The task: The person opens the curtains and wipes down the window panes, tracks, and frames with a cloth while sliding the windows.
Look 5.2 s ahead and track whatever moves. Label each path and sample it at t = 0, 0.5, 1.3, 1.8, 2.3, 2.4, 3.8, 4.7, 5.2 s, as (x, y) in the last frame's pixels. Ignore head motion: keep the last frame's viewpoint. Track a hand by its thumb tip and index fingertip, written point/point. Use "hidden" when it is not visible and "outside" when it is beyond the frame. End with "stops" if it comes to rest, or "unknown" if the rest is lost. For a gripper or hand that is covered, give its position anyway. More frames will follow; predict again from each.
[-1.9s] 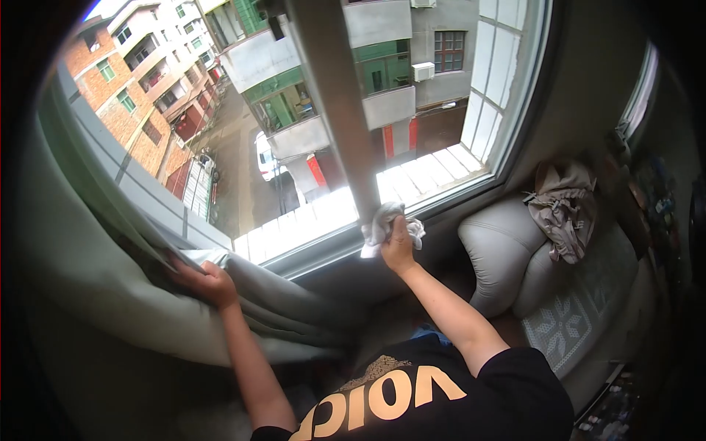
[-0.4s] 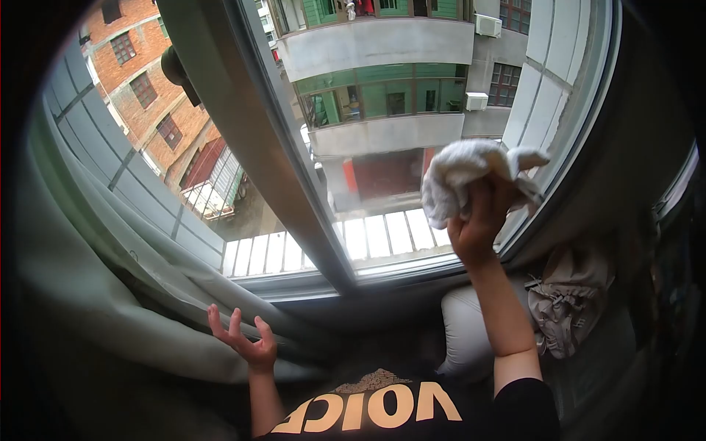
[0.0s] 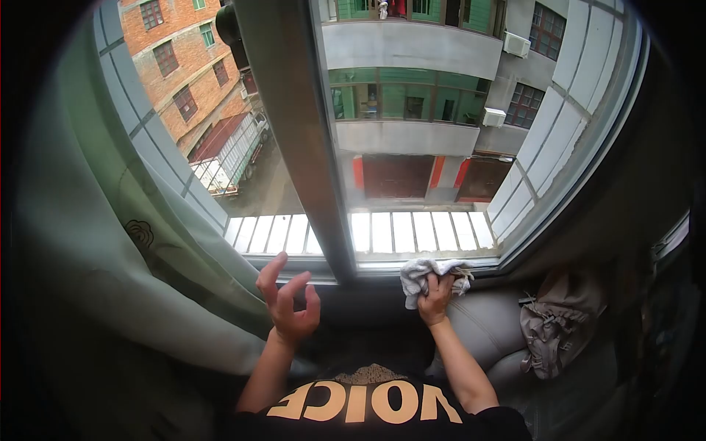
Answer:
white cleaning cloth: (432, 280) (421, 178) (389, 278) (498, 272) (388, 280) (388, 280) (561, 59) (414, 224) (410, 72)
left hand: (303, 290)/(299, 277) (296, 312)/(290, 296) (313, 297)/(306, 267) (334, 276)/(310, 230) (362, 287)/(337, 248) (363, 288)/(342, 249) (366, 309)/(375, 289) (361, 309)/(367, 295) (363, 308)/(369, 293)
right hand: (421, 288)/(425, 273) (408, 193)/(405, 168) (381, 287)/(376, 281) (481, 274)/(486, 271) (378, 293)/(374, 282) (375, 294)/(370, 281) (558, 30)/(585, 23) (410, 237)/(394, 231) (385, 41)/(359, 17)

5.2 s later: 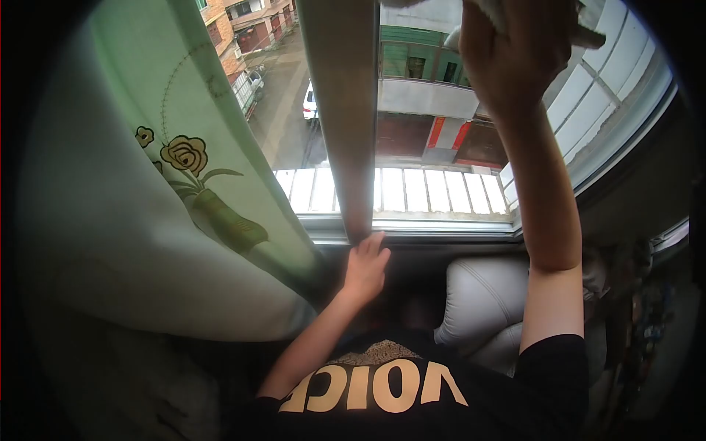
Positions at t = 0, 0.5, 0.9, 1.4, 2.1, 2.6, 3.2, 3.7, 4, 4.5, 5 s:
white cleaning cloth: (502, 17) (406, 224) (485, 129) (578, 23) (440, 238) hidden (483, 216) (527, 207) (659, 82) (596, 160) (502, 241)
right hand: outside (397, 243)/(385, 235) (487, 132)/(478, 121) (574, 21)/(598, 15) (431, 246)/(422, 239) unknown

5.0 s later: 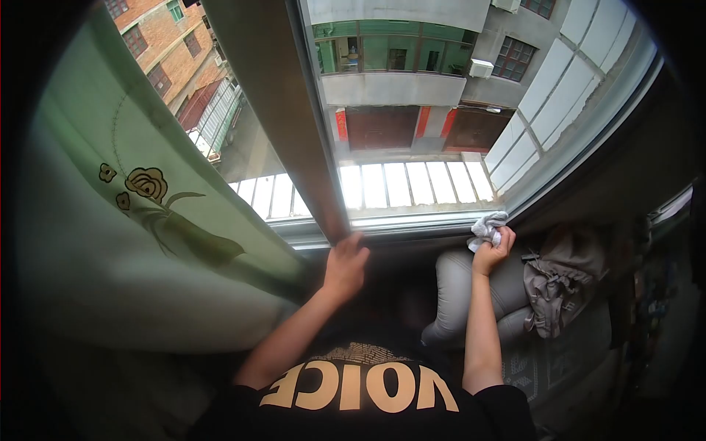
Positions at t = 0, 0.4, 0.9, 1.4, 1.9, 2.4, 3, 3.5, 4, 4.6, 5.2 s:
white cleaning cloth: (489, 230) (385, 241) (352, 209) (305, 17) (365, 235) (520, 77) (465, 158) (468, 224) (617, 84) (487, 230) (366, 244)
right hand: (490, 239)/(494, 227) (382, 253)/(376, 241) (359, 227)/(357, 202) (285, 32)/outside (365, 249)/(355, 239) (541, 95)/(539, 75) (454, 174)/(455, 167) (462, 229)/(458, 221) (629, 79)/(633, 68) (482, 234)/(486, 230) (368, 250)/(363, 241)

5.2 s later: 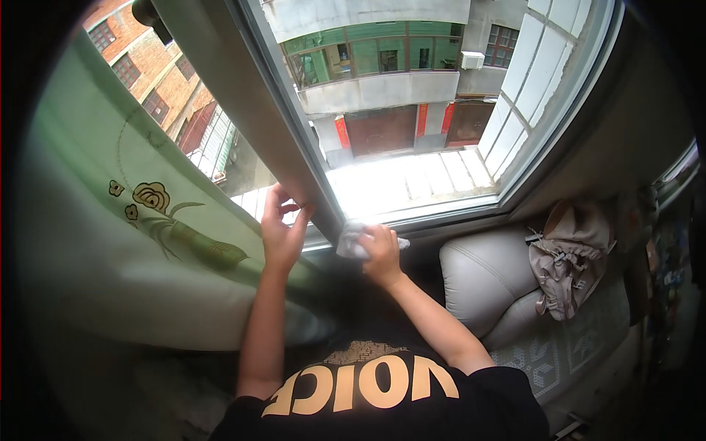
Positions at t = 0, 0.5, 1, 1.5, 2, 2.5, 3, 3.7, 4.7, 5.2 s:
white cleaning cloth: (364, 239) (413, 165) (494, 38) (388, 230) (473, 223) (599, 46) (479, 73) (453, 226) (348, 245) (328, 253)
green curtain with flower pattern: (139, 220) (139, 220) (139, 220) (139, 220) (139, 220) (139, 220) (139, 220) (139, 220) (139, 220) (133, 239)
left hand: (310, 204)/(295, 183) (310, 203)/(295, 182) (312, 207)/(295, 185) (313, 205)/(297, 184) (309, 204)/(295, 185) (310, 203)/(295, 181) (313, 206)/(298, 184) (310, 205)/(295, 181) (310, 206)/(296, 184) (276, 219)/(254, 193)
right hand: (367, 246)/(360, 237) (566, 4)/outside (487, 57)/(495, 38) (384, 241)/(373, 234) (471, 228)/(469, 219) (603, 61)/(617, 44) (478, 105)/(488, 78) (453, 235)/(451, 219) (360, 258)/(352, 235) (344, 264)/(333, 241)

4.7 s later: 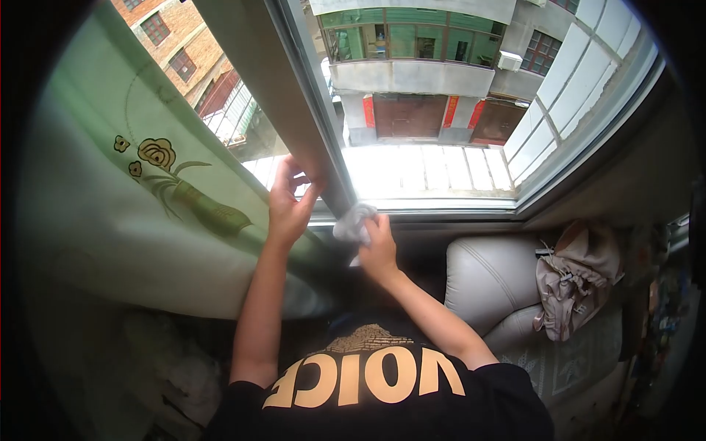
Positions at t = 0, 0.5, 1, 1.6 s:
white cleaning cloth: (356, 226) (335, 231) (211, 122) (268, 183)
green curtain with flower pattern: (143, 182) (134, 196) (126, 219) (124, 218)
left hand: (322, 180)/(310, 157) (285, 190)/(266, 160) (211, 208)/(192, 186) (205, 219)/(194, 197)
right hand: (366, 241)/(362, 216) (349, 246)/(341, 220) (235, 143)/(214, 108) (253, 201)/(242, 189)

